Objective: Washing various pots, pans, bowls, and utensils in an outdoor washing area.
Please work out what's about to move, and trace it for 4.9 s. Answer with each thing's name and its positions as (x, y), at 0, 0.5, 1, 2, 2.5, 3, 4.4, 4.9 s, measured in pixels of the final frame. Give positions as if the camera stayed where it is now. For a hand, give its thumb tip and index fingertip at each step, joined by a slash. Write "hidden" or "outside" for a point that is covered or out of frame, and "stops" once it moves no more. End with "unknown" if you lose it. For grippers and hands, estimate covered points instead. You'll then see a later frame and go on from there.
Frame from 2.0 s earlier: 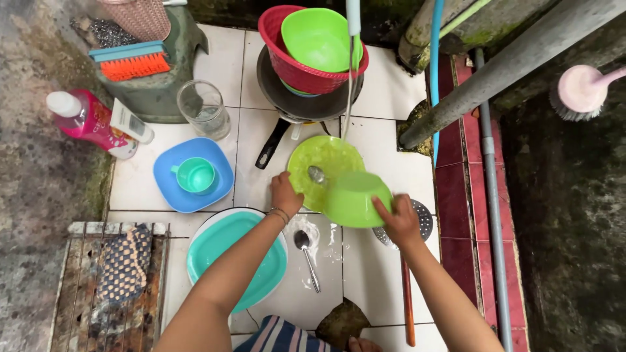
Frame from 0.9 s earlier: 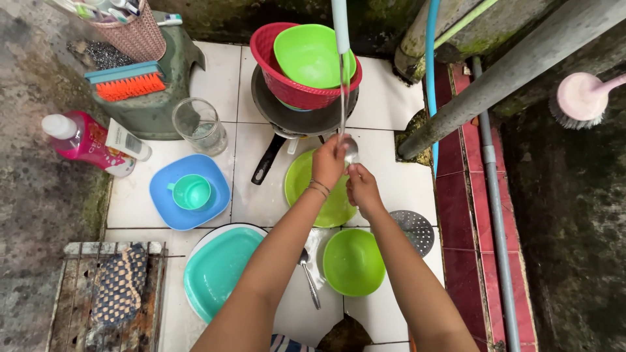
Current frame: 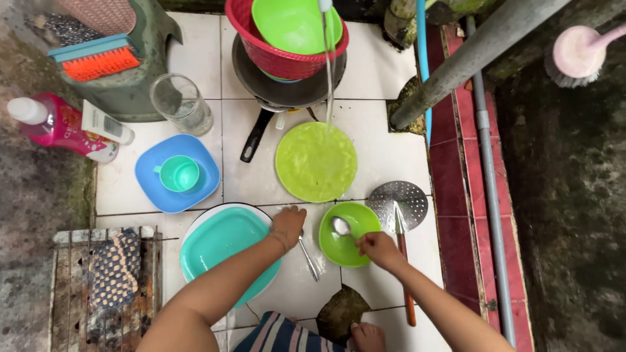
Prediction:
lime green plate: (316, 161) (316, 161) (313, 167) (337, 151) (367, 139) (297, 149) (226, 254) (230, 250)
metal spoon: (307, 254) (340, 236) (349, 242) stops
red plastic basket: (286, 49) (286, 49) (286, 49) (286, 49) (286, 49) (286, 49) (267, 42) (269, 113)
squarish green bowl: (296, 23) (296, 23) (296, 23) (296, 23) (296, 23) (296, 23) (296, 23) (276, 95)
left hand: (299, 234)/(299, 223) (334, 224)/(334, 220) (293, 182)/(275, 175) (306, 122)/(301, 120) (322, 137)/(318, 124) (254, 139)/(249, 134) (200, 222)/(187, 217) (185, 179)/(180, 169)
right hand: (361, 242)/(357, 244) (340, 243)/(335, 243) (349, 238)/(354, 241) (357, 182)/(352, 180) (387, 176)/(385, 169) (323, 179)/(321, 169) (291, 63)/(299, 53) (320, 153)/(319, 146)

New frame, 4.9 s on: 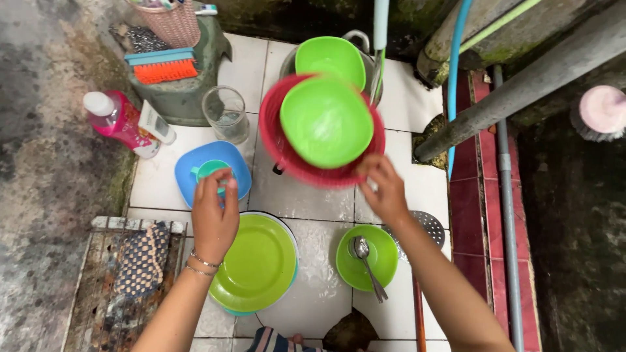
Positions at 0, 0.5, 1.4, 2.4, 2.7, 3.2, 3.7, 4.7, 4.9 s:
round lime green bowl: (367, 258) (367, 258) (367, 258) (374, 263) (353, 272) (352, 283) (352, 283) (352, 283) hidden
red plastic basket: (321, 137) (336, 201) (348, 193) (348, 193) (348, 193) (350, 192) (387, 161) (374, 190) (377, 189)
squarish green bowl: (326, 121) (335, 194) (379, 149) (409, 243) (386, 261) (382, 266) stops
left hand: (241, 186)/(237, 176) (310, 182)/(308, 180) (342, 158)/(336, 149) (350, 265)/(345, 243) (338, 260)/(344, 246) (324, 213)/(318, 201) (329, 208)/(325, 203) (347, 185)/(326, 171) (346, 184)/(329, 168)
right hand: (362, 180)/(362, 174) (368, 233)/(362, 226) (391, 147)/(415, 147) (430, 256)/(429, 247) (397, 263)/(413, 249) (381, 199)/(382, 197) (402, 179)/(396, 154) (413, 199)/(415, 180) (415, 198)/(419, 179)

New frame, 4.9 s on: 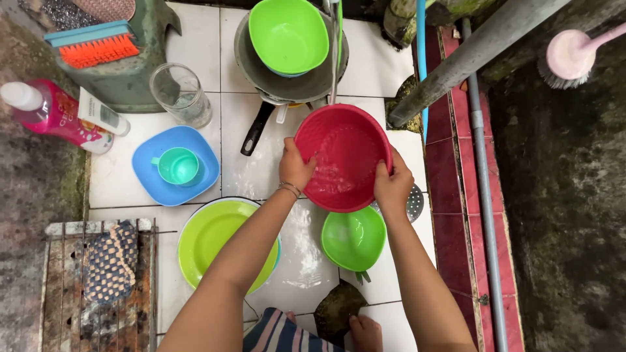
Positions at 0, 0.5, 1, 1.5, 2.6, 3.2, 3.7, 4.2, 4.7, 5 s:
red plastic basket: (342, 157) (339, 157) (331, 158) (339, 146) (321, 143) (389, 129) (381, 146) (371, 156) stops
squarish green bowl: (353, 239) (353, 239) (353, 239) (353, 239) (353, 239) (353, 239) (348, 243) (351, 288) stops
squarish green bowl: (289, 35) (289, 35) (289, 35) (289, 35) (289, 35) (289, 35) (289, 35) (283, 36) (315, 98) (326, 139)
left hand: (314, 156)/(294, 142) (314, 153)/(292, 139) (313, 146)/(287, 141) (302, 130)/(297, 124) (304, 152)/(308, 129) (319, 195)/(307, 170) (323, 242)/(323, 220) (305, 226)/(299, 217) (305, 220)/(302, 221) (310, 224)/(308, 225)
right hand: (383, 162)/(385, 143) (377, 168)/(381, 147) (368, 176)/(372, 154) (371, 157)/(369, 154) (333, 151)/(342, 138) (419, 141)/(423, 139) (408, 163)/(432, 158) (307, 80)/(300, 67) (347, 99)/(341, 92) (349, 107)/(347, 108)

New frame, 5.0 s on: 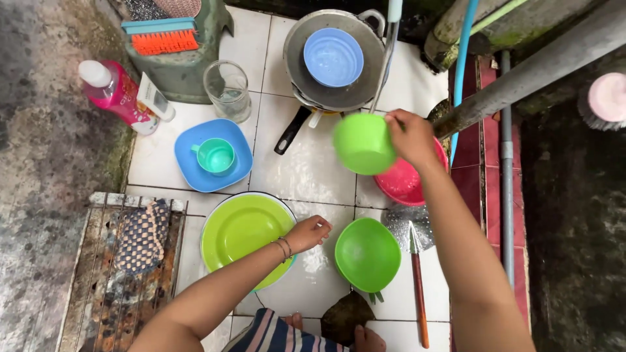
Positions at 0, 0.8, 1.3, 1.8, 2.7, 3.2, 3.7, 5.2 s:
squarish green bowl: (366, 143) (367, 211) (354, 269) stops
small round blue bowl: (334, 57) (334, 57) (334, 57) (336, 76) (346, 144) (372, 246) (368, 249) (364, 243)
teal plastic cup: (215, 155) (215, 155) (215, 155) (215, 155) (215, 155) (215, 155) (227, 162) (268, 168)
square blue bowl: (213, 155) (213, 155) (213, 155) (213, 155) (213, 155) (213, 155) (213, 155) (352, 145)
left hand: (331, 227)/(328, 228) (322, 232)/(322, 236) (318, 231)/(320, 236) (300, 230)/(304, 235) (307, 232)/(309, 237) (295, 218)/(298, 220) (238, 177)/(236, 164) (253, 157)/(261, 166)
right hand: (387, 117)/(385, 118) (394, 213)/(391, 210) (364, 164)/(361, 157) (354, 102)/(349, 95) (374, 127)/(372, 134) (397, 275)/(397, 266) (376, 245)/(374, 239) (370, 129)/(378, 130)

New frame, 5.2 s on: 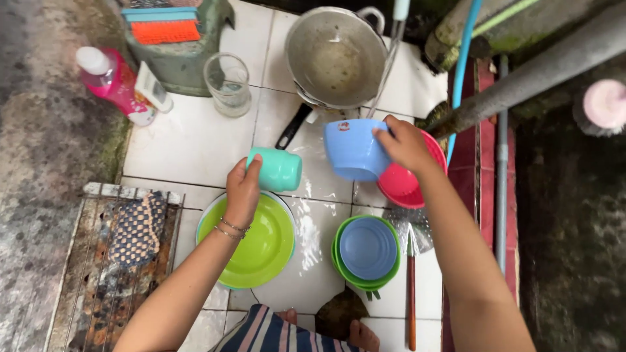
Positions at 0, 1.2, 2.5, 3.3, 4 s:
teal plastic cup: (274, 169) (363, 142) (319, 230) stops
square blue bowl: (357, 149) (371, 267) stops
grey metal wok: (336, 58) (336, 58) (340, 65) (383, 107) (346, 106)
left hand: (258, 157)/(266, 167) (349, 167)/(359, 156) (287, 175)/(286, 170) (288, 188)/(287, 185) (265, 201)/(262, 193)
right hand: (376, 133)/(383, 134) (355, 169)/(378, 125) (356, 120)/(352, 101) (419, 108)/(412, 99) (375, 102)/(372, 94)

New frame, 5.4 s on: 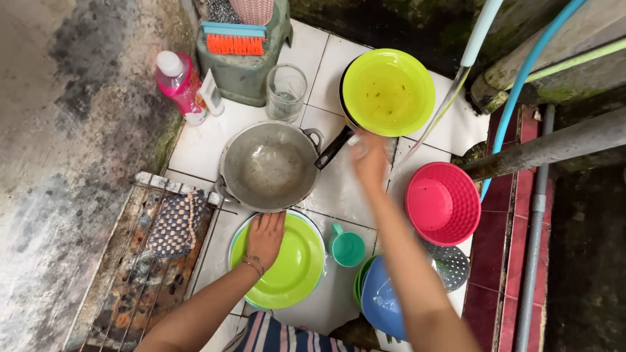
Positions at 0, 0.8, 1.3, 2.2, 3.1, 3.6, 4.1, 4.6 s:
yellow-green deep plate: (388, 92) (396, 116) (434, 133) (277, 271) (273, 265) (276, 265) (275, 262) (276, 258)
small black dish: hidden (387, 96) (387, 96) (387, 96) (382, 105) (380, 110) (384, 123) (442, 187)
frying pan with black handle: (350, 125) (350, 125) (350, 125) (350, 125) (381, 103) stops
left hand: (283, 230)/(281, 209) (289, 233)/(283, 208) (282, 229)/(282, 214) (264, 232)/(251, 235) (260, 229)/(252, 232) stops
right hand: (351, 152)/(349, 139) (438, 127)/(433, 122) (448, 124)/(439, 114) (313, 320)/(306, 313) (381, 147)/(384, 132) (388, 143)/(385, 135) (398, 141)/(404, 122) (441, 200)/(453, 188)

